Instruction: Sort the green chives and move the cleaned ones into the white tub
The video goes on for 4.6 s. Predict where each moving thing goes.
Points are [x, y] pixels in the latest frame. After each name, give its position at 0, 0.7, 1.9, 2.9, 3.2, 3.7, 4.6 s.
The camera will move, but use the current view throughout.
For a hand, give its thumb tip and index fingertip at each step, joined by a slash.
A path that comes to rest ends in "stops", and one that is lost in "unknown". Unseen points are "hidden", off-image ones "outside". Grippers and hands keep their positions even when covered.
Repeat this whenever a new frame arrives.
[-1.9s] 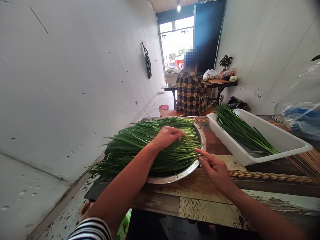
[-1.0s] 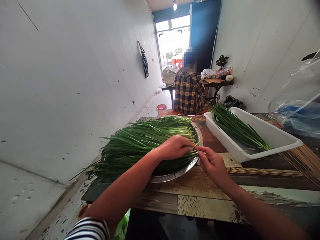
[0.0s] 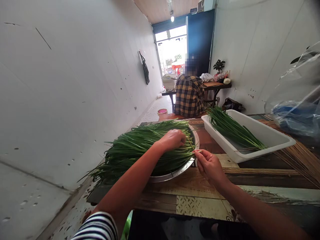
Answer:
left hand: [183, 144]/[184, 145] [182, 135]/[182, 136] [184, 135]/[185, 138] [192, 149]/[194, 150] [188, 146]/[187, 147] [183, 149]/[183, 148] [183, 137]/[185, 137]
right hand: [195, 151]/[194, 155] [195, 151]/[192, 155] [195, 151]/[192, 154] [195, 149]/[192, 148] [195, 150]/[193, 152] stops

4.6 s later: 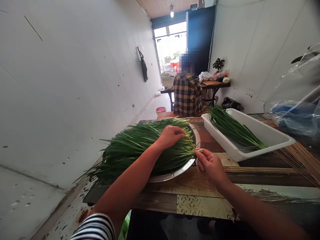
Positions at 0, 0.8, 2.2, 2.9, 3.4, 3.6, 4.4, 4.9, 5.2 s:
left hand: [184, 135]/[186, 135] [187, 139]/[189, 138] [186, 135]/[188, 134] [186, 136]/[187, 134] [186, 136]/[186, 134] [186, 137]/[186, 134] [186, 137]/[188, 135] [192, 148]/[195, 148] [185, 141]/[185, 140]

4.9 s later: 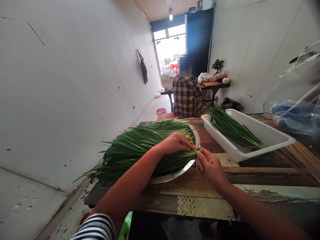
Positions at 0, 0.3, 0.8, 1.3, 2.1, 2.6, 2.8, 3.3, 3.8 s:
left hand: [191, 149]/[194, 149] [185, 142]/[185, 141] [185, 142]/[185, 143] [186, 135]/[186, 138] [186, 136]/[187, 136] [189, 140]/[192, 141] [183, 135]/[185, 138] [180, 146]/[181, 149] [181, 149]/[182, 150]

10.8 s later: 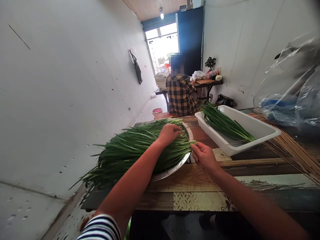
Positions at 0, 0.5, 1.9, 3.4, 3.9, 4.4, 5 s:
small bunch of green chives: [176, 148] [176, 148] [176, 149] [172, 141] [170, 136] stops
left hand: [181, 132]/[182, 131] [181, 132]/[182, 132] [188, 139]/[191, 139] [164, 130]/[165, 130] [165, 125]/[167, 126] [163, 125]/[167, 120] [167, 131]/[167, 131]
right hand: [190, 144]/[191, 148] [190, 144]/[191, 148] [191, 142]/[192, 146] [185, 131]/[188, 137] [182, 128]/[185, 134] stops

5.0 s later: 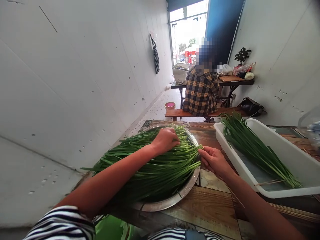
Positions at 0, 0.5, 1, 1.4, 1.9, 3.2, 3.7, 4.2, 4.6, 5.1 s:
left hand: [179, 144]/[178, 144] [187, 138]/[188, 138] [185, 138]/[186, 137] [184, 138]/[186, 137] [184, 139]/[186, 137] [176, 140]/[176, 141] [182, 136]/[184, 137] [186, 137]/[186, 137] stops

